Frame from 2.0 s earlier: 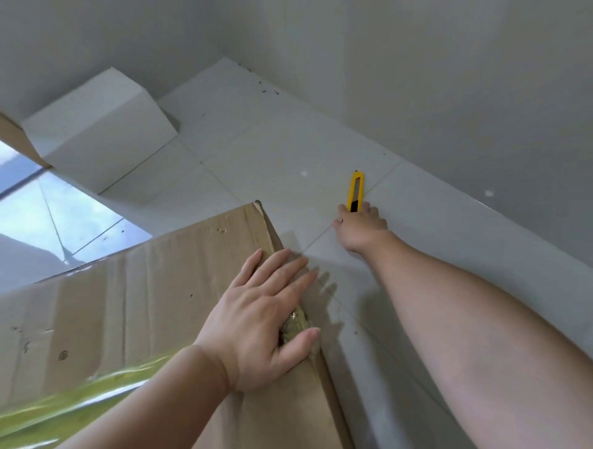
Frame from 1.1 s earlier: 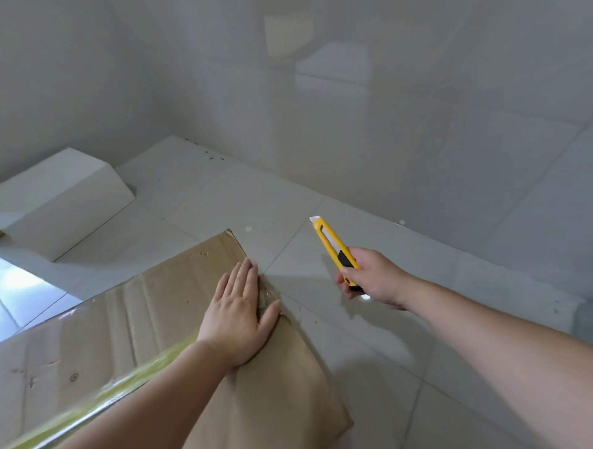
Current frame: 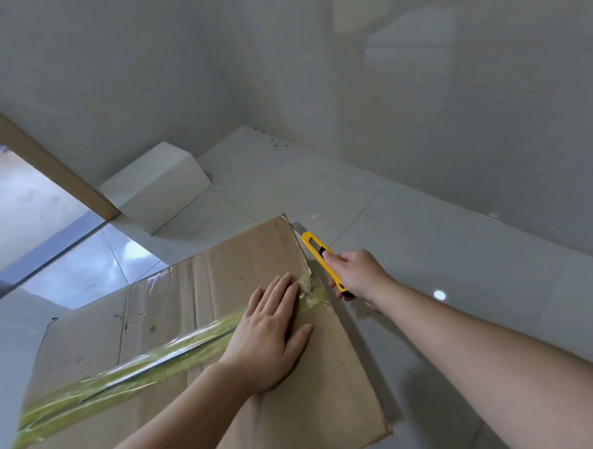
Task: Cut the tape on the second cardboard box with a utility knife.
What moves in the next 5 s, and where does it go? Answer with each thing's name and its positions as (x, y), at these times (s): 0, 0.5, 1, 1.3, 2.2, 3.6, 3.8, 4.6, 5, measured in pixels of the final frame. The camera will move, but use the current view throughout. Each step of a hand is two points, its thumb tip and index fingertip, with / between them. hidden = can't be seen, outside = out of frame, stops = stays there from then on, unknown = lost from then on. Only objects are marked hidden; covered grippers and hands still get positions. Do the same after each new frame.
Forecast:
yellow utility knife: (325, 262) (330, 266) (340, 280) (340, 277) (366, 292) (381, 309) (372, 306) (374, 317) (375, 371)
cardboard box sealed with yellow tape: (190, 347) (190, 347) (190, 347) (190, 347) (190, 347) (190, 347) (190, 348) (166, 346) (158, 353)
left hand: (311, 322)/(297, 274) (308, 318)/(293, 270) (303, 315)/(290, 269) (304, 315)/(290, 269) (303, 316)/(290, 270) (324, 340)/(318, 295) (363, 405)/(369, 369) outside/(319, 393) outside/(286, 395)
right hand: (325, 252)/(330, 275) (329, 257)/(340, 279) (336, 271)/(348, 293) (334, 269)/(345, 289) (356, 288)/(346, 283) (373, 306)/(358, 294) (363, 302)/(351, 292) (371, 318)/(364, 312) (393, 379)/(363, 355)

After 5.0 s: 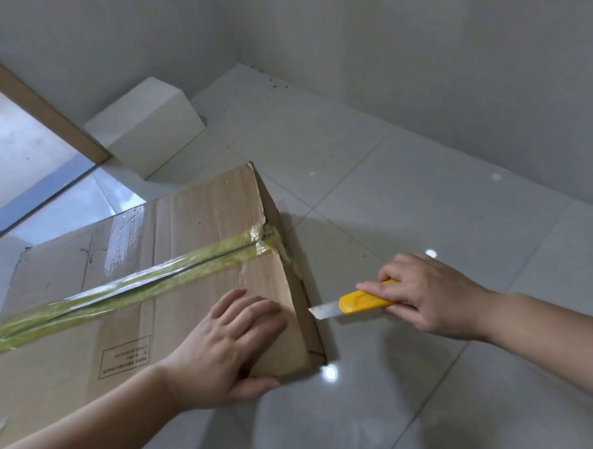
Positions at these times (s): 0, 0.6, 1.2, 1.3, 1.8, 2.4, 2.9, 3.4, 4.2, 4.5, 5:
yellow utility knife: (369, 299) (351, 303) (351, 294) (350, 293) (353, 300) (335, 286) (314, 268) (311, 257) (305, 239) (295, 230) (261, 215)
left hand: (280, 375)/(282, 319) (268, 322)/(266, 274) (254, 283)/(250, 249) (252, 282)/(249, 249) (253, 279)/(249, 247) (251, 275)/(247, 243) (250, 275)/(244, 242) (251, 272)/(237, 226) (250, 273)/(239, 227) (243, 274)/(233, 229) (135, 319)/(123, 275)
right hand: (386, 306)/(358, 285) (366, 309)/(341, 287) (366, 304)/(345, 280) (363, 304)/(342, 282) (369, 310)/(347, 286) (349, 291)/(332, 275) (324, 275)/(311, 257) (321, 277)/(314, 248) (310, 254)/(303, 225) (295, 232)/(290, 204) (267, 227)/(270, 208)

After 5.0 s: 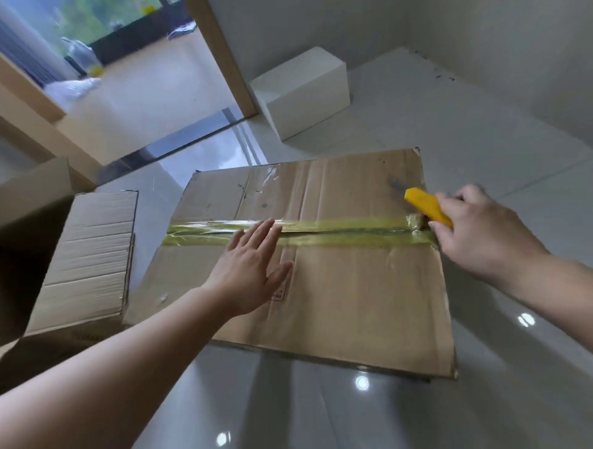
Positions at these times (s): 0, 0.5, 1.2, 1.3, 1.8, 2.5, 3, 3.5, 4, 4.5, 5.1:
yellow utility knife: (429, 206) (338, 229) (346, 229) (384, 239) (490, 314) (418, 216) (406, 235) (454, 190) (584, 253) outside outside
cardboard box sealed with yellow tape: (310, 245) (293, 248) (343, 250) (353, 246) (359, 250) (326, 220) (326, 225) (371, 218) (417, 216) (406, 214) (429, 222)
left hand: (290, 261)/(280, 218) (198, 248)/(188, 223) (245, 241)/(237, 223) (264, 216)/(252, 199) (346, 176)/(334, 156) (271, 197)/(260, 170) (273, 198)/(260, 171) (297, 231)/(288, 199) (374, 276)/(357, 218) (410, 338)/(403, 336) (421, 334)/(425, 343)
right hand: (433, 221)/(440, 202) (335, 240)/(346, 224) (348, 239)/(362, 230) (382, 247)/(400, 243) (483, 328)/(514, 332) (414, 231)/(441, 229) (400, 247)/(420, 252) (453, 200)/(481, 198) (583, 267)/outside outside outside

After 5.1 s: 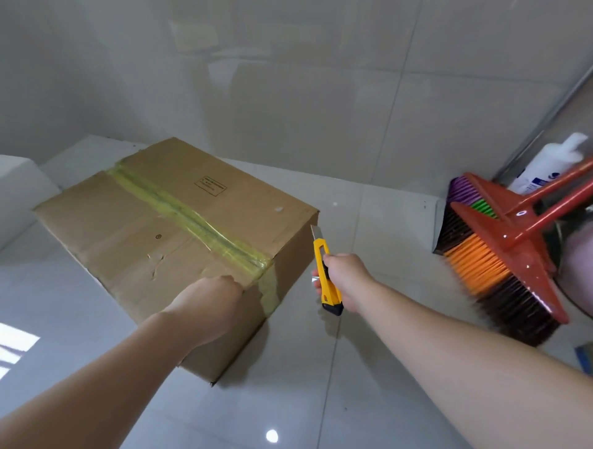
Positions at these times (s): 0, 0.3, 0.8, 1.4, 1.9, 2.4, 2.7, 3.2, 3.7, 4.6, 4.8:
yellow utility knife: (325, 273) (320, 275) (314, 285) (301, 303) (302, 301) (291, 310) (286, 309) (298, 311) (298, 309) (281, 324) (272, 347)
left hand: (226, 297)/(234, 302) (230, 295)/(239, 299) (240, 291)/(243, 296) (236, 293)/(238, 296) (240, 301)/(224, 301) (202, 300)/(204, 277) (198, 301)/(204, 278) (223, 316)/(208, 276) (225, 314)/(221, 276) (222, 315)/(217, 278) (192, 300)/(200, 280)
right hand: (325, 257)/(317, 266) (320, 256)/(312, 263) (314, 263)/(305, 272) (298, 282)/(289, 294) (296, 279)/(289, 293) (285, 288)/(279, 304) (280, 286)/(273, 300) (289, 292)/(282, 305) (292, 291)/(285, 307) (270, 302)/(265, 321) (260, 325)/(256, 343)

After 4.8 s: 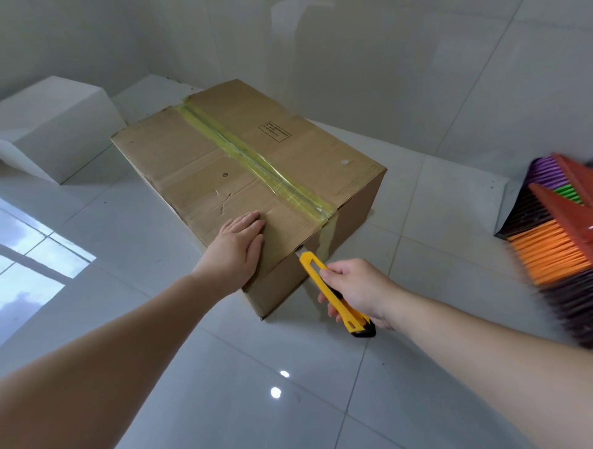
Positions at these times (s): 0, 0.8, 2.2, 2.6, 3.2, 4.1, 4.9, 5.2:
yellow utility knife: (332, 291) (392, 262) (200, 94) (196, 106) (190, 109) (191, 112) (197, 111) (204, 116)
left hand: (260, 234)/(264, 219) (241, 208)/(246, 208) (168, 103)/(169, 104) (177, 104)/(179, 111) (170, 101)/(173, 111) (167, 106)/(171, 111) (165, 96)/(167, 100) (162, 96)/(165, 99)
right hand: (322, 269)/(317, 284) (382, 245)/(382, 264) (206, 99)/(211, 104) (201, 107)/(207, 111) (194, 112)/(200, 114) (201, 119)/(200, 115) (205, 115)/(209, 117) (212, 119)/(215, 121)

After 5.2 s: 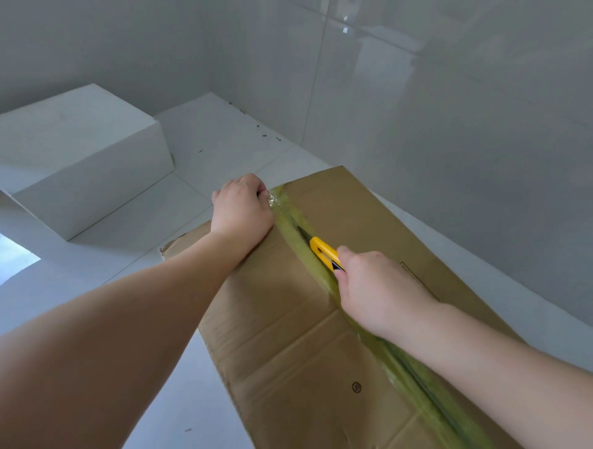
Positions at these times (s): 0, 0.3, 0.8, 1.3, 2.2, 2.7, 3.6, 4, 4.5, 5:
yellow utility knife: (327, 256) (332, 266) (334, 271) (348, 293) (362, 312) (375, 331) (420, 385) (446, 416) (471, 448) outside
left hand: (258, 188)/(261, 193) (262, 201)/(265, 193) (283, 235)/(302, 236) (294, 253)/(311, 256) (299, 265)/(316, 266) (316, 283)/(327, 285) (353, 325)/(357, 331) (370, 352)/(377, 354) (396, 376)/(401, 381) (408, 391)/(413, 397)
right hand: (339, 265)/(344, 270) (354, 281)/(346, 262) (356, 286)/(350, 275) (369, 312)/(362, 297) (387, 331)/(378, 317) (400, 349)/(389, 317) (450, 406)/(432, 365) (481, 439)/(460, 394) outside/(484, 426) outside

